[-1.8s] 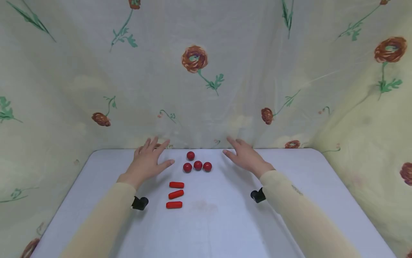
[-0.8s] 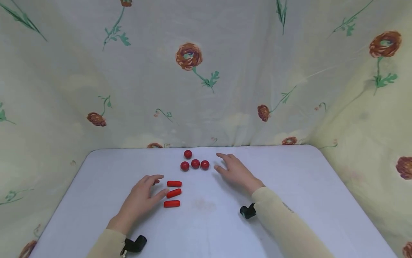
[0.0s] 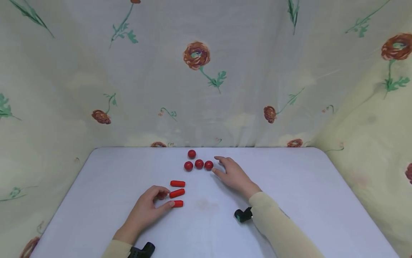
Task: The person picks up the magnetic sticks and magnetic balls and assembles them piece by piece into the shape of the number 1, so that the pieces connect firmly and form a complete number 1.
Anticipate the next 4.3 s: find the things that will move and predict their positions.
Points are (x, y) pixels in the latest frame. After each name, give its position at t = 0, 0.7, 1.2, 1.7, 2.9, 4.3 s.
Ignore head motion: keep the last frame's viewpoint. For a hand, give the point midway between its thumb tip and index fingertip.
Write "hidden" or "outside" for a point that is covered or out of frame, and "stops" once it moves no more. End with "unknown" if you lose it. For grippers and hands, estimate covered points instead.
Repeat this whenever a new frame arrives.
red magnetic ball: (209, 166) (209, 165) (212, 167) (218, 172) (222, 178) (221, 179)
red magnetic stick: (176, 204) (176, 204) (176, 204) (176, 203) (176, 202) (204, 198)
left hand: (180, 193) (180, 199) (181, 199) (180, 199) (180, 199) (209, 196)
right hand: (217, 161) (211, 162) (213, 164) (220, 169) (224, 173) (224, 174)

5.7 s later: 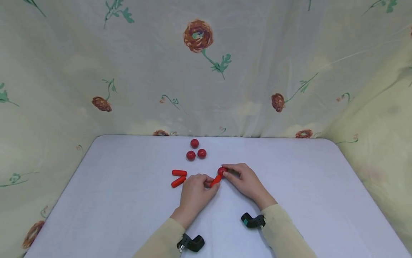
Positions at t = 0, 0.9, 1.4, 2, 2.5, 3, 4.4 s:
left hand: (220, 180) (221, 180) (221, 180) (222, 180) (223, 178) (211, 168) (193, 155)

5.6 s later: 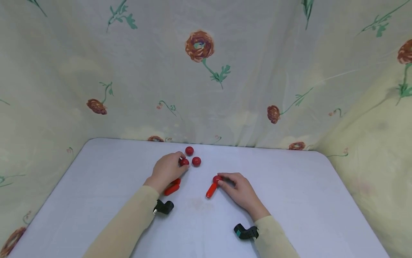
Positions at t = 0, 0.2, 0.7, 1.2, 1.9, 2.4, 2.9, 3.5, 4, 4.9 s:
red magnetic ball: (185, 163) (185, 164) (186, 181) (192, 196) (199, 203) (200, 204) (201, 204) (203, 202) stops
left hand: (192, 162) (192, 163) (195, 180) (201, 194) (206, 199) (207, 200) (208, 200) (210, 198) stops

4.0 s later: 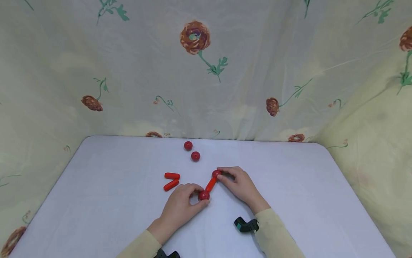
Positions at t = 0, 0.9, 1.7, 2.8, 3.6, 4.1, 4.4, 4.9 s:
left hand: (211, 192) (210, 192) (211, 192) (181, 182) stops

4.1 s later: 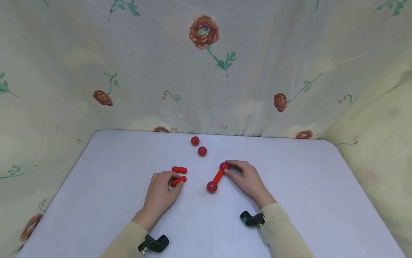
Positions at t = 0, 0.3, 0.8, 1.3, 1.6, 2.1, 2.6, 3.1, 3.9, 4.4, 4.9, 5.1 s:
red magnetic stick: (178, 181) (179, 181) (180, 183) (180, 184) (181, 185) (183, 187) (190, 192) (195, 194) (201, 197) stops
left hand: (186, 177) (187, 177) (187, 178) (188, 179) (189, 181) (192, 183) (198, 188) (203, 189) (208, 191) stops

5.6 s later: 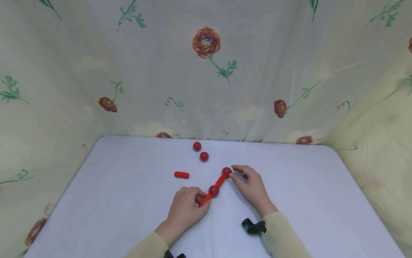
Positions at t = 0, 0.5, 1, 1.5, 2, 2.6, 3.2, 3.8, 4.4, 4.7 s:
left hand: (212, 195) (212, 195) (212, 194) (212, 194) (212, 194) (201, 168) (209, 155) (210, 156) (208, 156) (204, 160)
right hand: (233, 169) (228, 178) (220, 185) stops

